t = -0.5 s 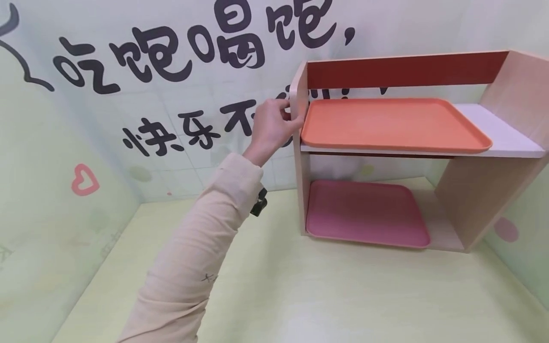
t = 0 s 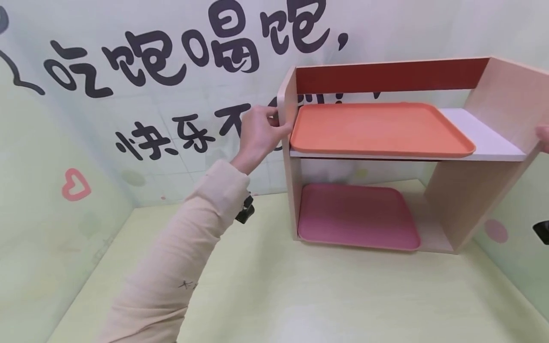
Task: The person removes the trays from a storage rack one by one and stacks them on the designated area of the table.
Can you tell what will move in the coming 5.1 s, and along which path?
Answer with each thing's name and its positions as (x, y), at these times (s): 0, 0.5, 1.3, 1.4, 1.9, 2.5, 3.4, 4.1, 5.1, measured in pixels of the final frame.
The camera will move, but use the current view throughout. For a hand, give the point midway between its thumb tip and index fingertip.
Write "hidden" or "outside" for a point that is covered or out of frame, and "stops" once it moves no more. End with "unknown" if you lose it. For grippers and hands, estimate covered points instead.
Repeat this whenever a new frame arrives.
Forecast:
wooden two-tier storage rack: (396, 158) (372, 159) (294, 163) (285, 163) (268, 163) stops
orange tray: (375, 129) (347, 131) (271, 137) (262, 137) (245, 138) stops
pink tray: (357, 215) (336, 218) (282, 221) (276, 222) (262, 222) stops
left hand: (282, 122) (251, 127) (166, 139) (158, 139) (140, 139) stops

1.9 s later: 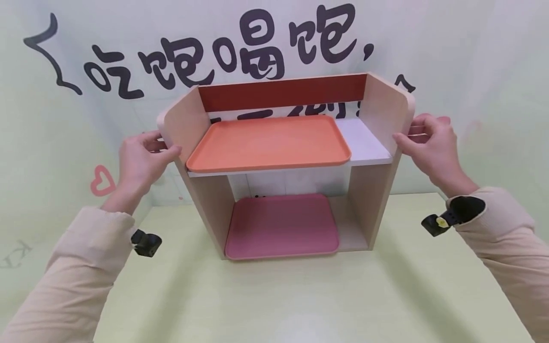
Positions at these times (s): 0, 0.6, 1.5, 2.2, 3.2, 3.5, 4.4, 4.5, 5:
right hand: (390, 131) (393, 132) (393, 133) (389, 145) (335, 143) (333, 143) (332, 142) (332, 142) (335, 135)

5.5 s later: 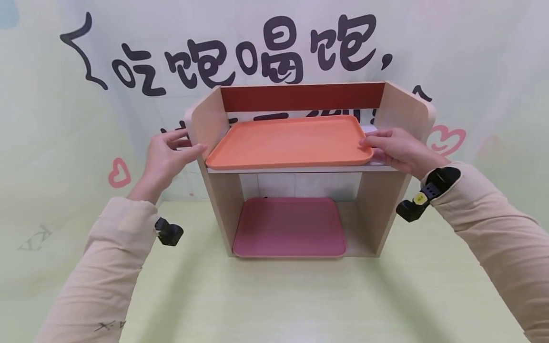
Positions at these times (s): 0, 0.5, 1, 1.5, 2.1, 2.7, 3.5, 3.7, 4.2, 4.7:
orange tray: (292, 142) (293, 143) (294, 145) (297, 150) (300, 158) (300, 160) stops
right hand: (352, 138) (354, 141) (357, 141) (361, 151) (369, 163) (367, 170) (373, 151) (369, 148) (361, 154) (364, 154)

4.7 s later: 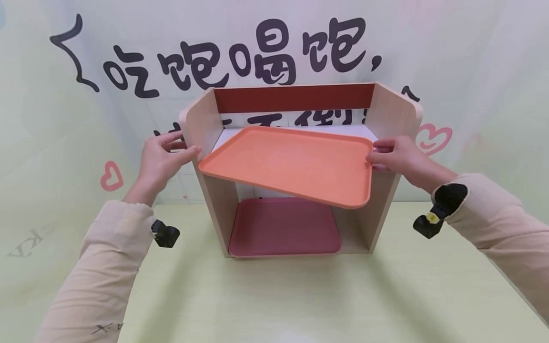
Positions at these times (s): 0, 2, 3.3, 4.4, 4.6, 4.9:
orange tray: (294, 163) hidden (318, 274) (305, 306) stops

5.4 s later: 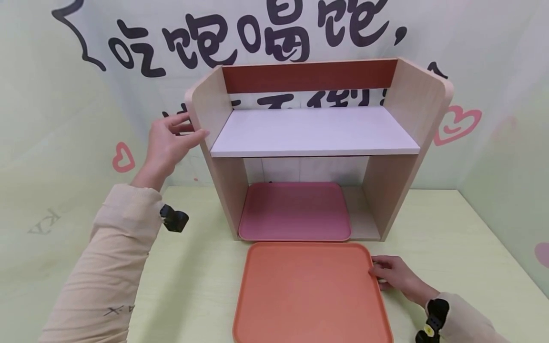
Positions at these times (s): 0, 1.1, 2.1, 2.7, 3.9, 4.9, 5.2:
pink tray: (294, 211) (294, 211) (295, 212) (296, 214) (302, 227) stops
right hand: (359, 264) (353, 239) (339, 225) (340, 230) (343, 253) (348, 231) (346, 230)

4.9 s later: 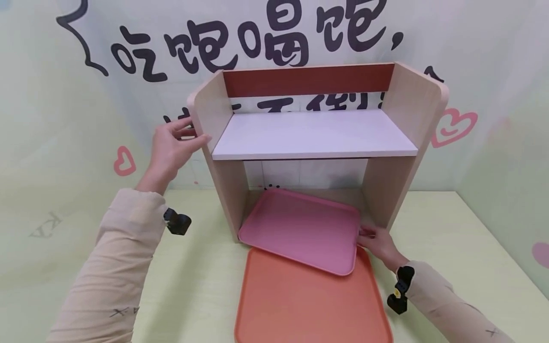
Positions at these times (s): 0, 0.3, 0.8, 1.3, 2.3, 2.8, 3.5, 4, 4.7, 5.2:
pink tray: (304, 230) (303, 230) (304, 232) (305, 234) (306, 237) (306, 237) (307, 234) (307, 235) (312, 233) (317, 269)
right hand: (348, 232) (346, 232) (347, 236) (349, 241) (348, 245) (350, 238) (349, 227) (356, 229) (366, 230) (369, 247)

